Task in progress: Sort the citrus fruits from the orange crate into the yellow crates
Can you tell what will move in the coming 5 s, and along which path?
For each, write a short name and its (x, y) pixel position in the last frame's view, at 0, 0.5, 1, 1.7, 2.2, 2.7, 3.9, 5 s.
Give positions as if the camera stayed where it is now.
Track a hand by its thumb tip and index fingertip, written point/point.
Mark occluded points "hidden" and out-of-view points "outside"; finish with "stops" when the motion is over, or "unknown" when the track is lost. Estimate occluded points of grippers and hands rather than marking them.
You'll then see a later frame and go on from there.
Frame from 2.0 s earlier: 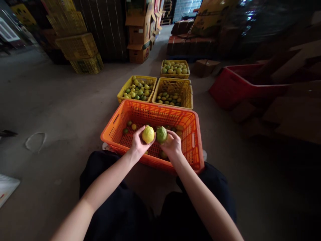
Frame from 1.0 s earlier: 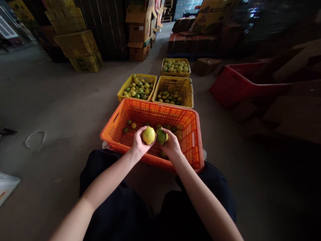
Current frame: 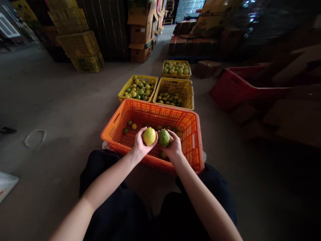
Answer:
round yellow lemon: (149, 136) (147, 134) (147, 134) (146, 132) (147, 135) (148, 134) (149, 137) (142, 93)
green and pale yellow lemon: (164, 137) (167, 137) (165, 139) (166, 140) (165, 140) (168, 136) (169, 138) (187, 135)
left hand: (147, 127)/(148, 128) (146, 126)/(147, 127) (144, 127)/(148, 126) (142, 126)/(147, 127) (144, 130)/(152, 129) (146, 129)/(152, 126) (149, 131)/(153, 128) (151, 129)/(153, 134)
right hand: (167, 131)/(164, 129) (168, 129)/(168, 129) (167, 132)/(165, 132) (167, 132)/(166, 133) (166, 133)/(163, 132) (171, 130)/(165, 127) (173, 131)/(167, 127) (189, 129)/(186, 123)

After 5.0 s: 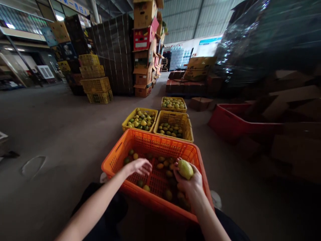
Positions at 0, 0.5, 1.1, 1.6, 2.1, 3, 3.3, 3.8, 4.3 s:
green and pale yellow lemon: (185, 169) (175, 150) (166, 131) hidden hidden hidden hidden hidden hidden
left hand: (150, 161)/(152, 166) (144, 178)/(142, 178) (142, 183)/(140, 177) (149, 201)/(146, 194) (151, 202)/(148, 193) (150, 199)/(153, 197) (151, 199)/(154, 197) (152, 200)/(155, 198) (154, 200)/(156, 199)

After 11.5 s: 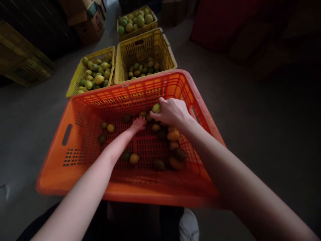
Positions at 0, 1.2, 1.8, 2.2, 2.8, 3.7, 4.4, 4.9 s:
small oval yellow lemon: hidden (92, 130) (88, 127) (106, 134) (99, 130) (96, 127) (100, 127) (98, 126)
large yellow-green lemon: (156, 108) (119, 110) (99, 123) (111, 132) (115, 127) (118, 124) (113, 124) (113, 124)
left hand: (144, 130)/(146, 120) (88, 123)/(95, 121) (82, 123)/(88, 123) (96, 133)/(103, 129) (93, 125)/(100, 122) (90, 122)/(98, 120) (93, 121)/(101, 119) (92, 121)/(100, 118)
right hand: (151, 112)/(160, 106) (121, 98)/(118, 103) (99, 114)/(104, 115) (109, 120)/(114, 122) (115, 115)/(119, 116) (123, 112)/(119, 116) (113, 111)/(114, 114) (112, 113)/(116, 115)

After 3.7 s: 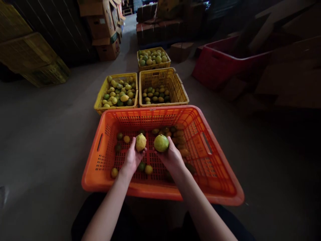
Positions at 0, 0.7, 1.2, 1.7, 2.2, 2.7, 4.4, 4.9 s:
small oval yellow lemon: (140, 142) (144, 142) (142, 141) (142, 143) (141, 140) (142, 139) (143, 140) (145, 122)
large yellow-green lemon: (161, 143) (160, 143) (160, 143) (160, 142) (159, 141) (161, 142) (154, 142) (157, 125)
left hand: (137, 138)/(141, 137) (138, 137)/(144, 137) (137, 137)/(144, 136) (137, 139)/(142, 137) (135, 137)/(141, 135) (141, 137)/(143, 136) (140, 136)/(144, 134) (143, 116)/(148, 118)
right hand: (166, 135)/(162, 137) (162, 134)/(160, 136) (161, 135)/(160, 136) (164, 134)/(161, 137) (162, 136)/(159, 136) (162, 135)/(161, 135) (153, 137)/(152, 138) (155, 116)/(155, 120)

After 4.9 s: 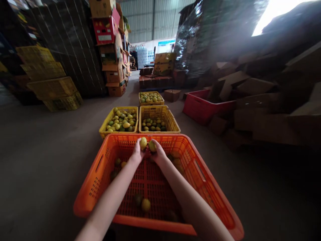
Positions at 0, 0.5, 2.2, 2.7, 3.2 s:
small oval yellow lemon: (143, 143) (144, 155) (142, 172) hidden hidden
large yellow-green lemon: (152, 146) (152, 155) (163, 158) (157, 141) (151, 126)
left hand: (141, 138)/(146, 140) (143, 149)/(145, 150) (147, 165)/(145, 168) (136, 168)/(133, 170) (133, 190)/(131, 189)
right hand: (151, 138)/(151, 142) (151, 150)/(151, 151) (163, 152)/(161, 153) unknown

